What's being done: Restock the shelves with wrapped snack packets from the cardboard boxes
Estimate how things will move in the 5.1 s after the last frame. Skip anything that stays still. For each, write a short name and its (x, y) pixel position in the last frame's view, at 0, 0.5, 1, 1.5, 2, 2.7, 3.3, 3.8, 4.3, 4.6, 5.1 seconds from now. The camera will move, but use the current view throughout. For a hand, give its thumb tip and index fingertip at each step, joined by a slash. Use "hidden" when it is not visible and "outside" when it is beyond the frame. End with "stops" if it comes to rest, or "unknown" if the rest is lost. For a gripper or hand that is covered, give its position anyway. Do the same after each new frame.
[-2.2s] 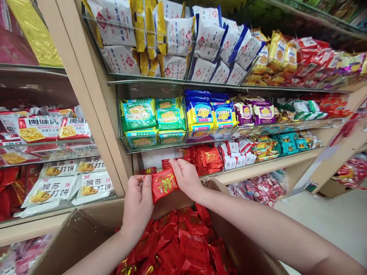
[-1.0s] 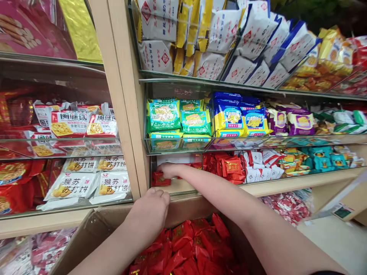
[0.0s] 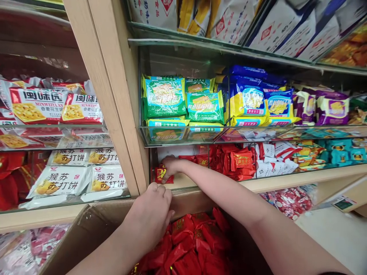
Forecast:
red snack packet with gold print: hidden (189, 162) (189, 162) (185, 166) (184, 173) (184, 177) (191, 204) (203, 202) (195, 204) (200, 209) (195, 204)
left hand: (172, 206)/(169, 201) (173, 208)/(169, 203) (173, 208)/(169, 203) (173, 206)/(168, 200) (178, 198)/(169, 200) (177, 196)/(170, 201) (189, 202)/(185, 197) (177, 189)/(167, 189) (169, 186)/(165, 190) stops
right hand: (165, 184)/(163, 168) (160, 171)/(161, 158) (163, 168)/(163, 158) (188, 171)/(181, 161) (184, 179)/(181, 168) (186, 172)/(181, 170) (188, 193)/(186, 177) (202, 180)/(203, 177) (202, 172)/(201, 181) (203, 178)/(196, 187) (199, 178)/(200, 186)

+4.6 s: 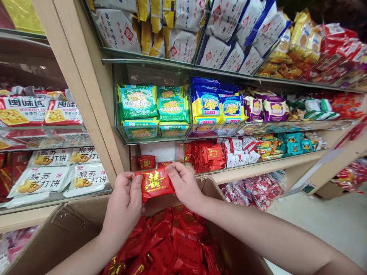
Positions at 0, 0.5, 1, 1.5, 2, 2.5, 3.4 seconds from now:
red snack packet with gold print: (155, 183) (155, 183) (162, 159) (141, 164) stops
red snack packet with gold print: (165, 165) (165, 165) (165, 165) (165, 165) (165, 165) (147, 169) hidden
left hand: (142, 177)/(138, 181) (142, 177)/(139, 182) (153, 195)/(154, 186) (151, 202)/(154, 190) (152, 200)/(156, 188) (152, 199)/(155, 188) (157, 183)/(153, 176)
right hand: (167, 167)/(165, 176) (169, 169)/(170, 176) (162, 159)/(161, 153) (145, 165)/(143, 159) (144, 169)/(147, 161) (156, 173)/(158, 162) (155, 173)/(165, 164)

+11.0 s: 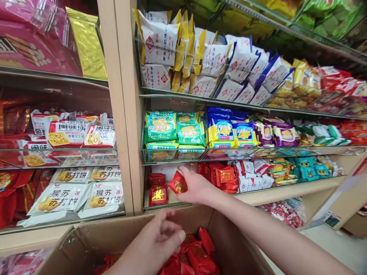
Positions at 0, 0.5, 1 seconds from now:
red snack packet with gold print: (178, 183) (184, 224) (180, 222)
left hand: (186, 235)/(182, 220) (189, 232)/(183, 213) (175, 220)/(172, 214)
right hand: (175, 198)/(176, 176) (185, 198)/(184, 207) (183, 200)/(189, 209)

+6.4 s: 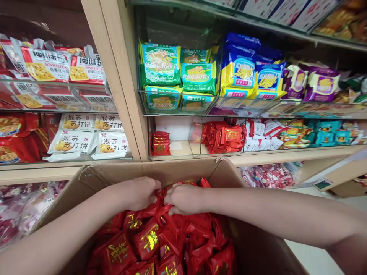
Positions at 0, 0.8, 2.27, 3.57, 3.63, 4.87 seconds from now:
red snack packet with gold print: (162, 199) (163, 150) (169, 146) (159, 146) stops
left hand: (158, 199)/(160, 200) (157, 158)/(149, 160) (166, 164)/(167, 160) (170, 230)/(179, 219) (170, 230)/(179, 218) (154, 150)/(155, 156)
right hand: (171, 217)/(170, 208) (180, 143)/(179, 154) (174, 147)/(174, 145) (168, 152)/(169, 153) (168, 160)/(169, 162) (181, 147)/(180, 156)

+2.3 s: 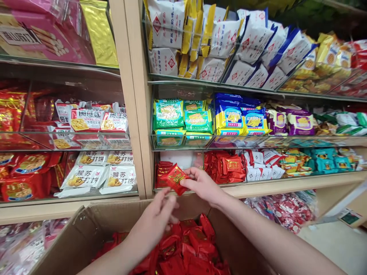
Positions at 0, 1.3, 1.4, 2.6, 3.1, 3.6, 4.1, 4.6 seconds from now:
red snack packet with gold print: (177, 180) (167, 179) (167, 179) (167, 179) (167, 179) (167, 179) (167, 179) hidden
red snack packet with gold print: hidden hidden hidden (177, 195) (180, 194) (179, 209) (175, 218) (168, 179)
left hand: (175, 200)/(175, 193) outside/(188, 269) outside/(188, 269) (165, 186)/(165, 192) (170, 181)/(169, 188) (177, 195)/(179, 190) (180, 207)/(169, 183) (171, 223)/(168, 195)
right hand: (181, 181)/(181, 178) (175, 185)/(176, 185) (176, 195)/(176, 196) (189, 183)/(188, 191) (194, 179)/(191, 190) (185, 227)/(186, 230) (179, 220)/(177, 200) (175, 182)/(170, 176)

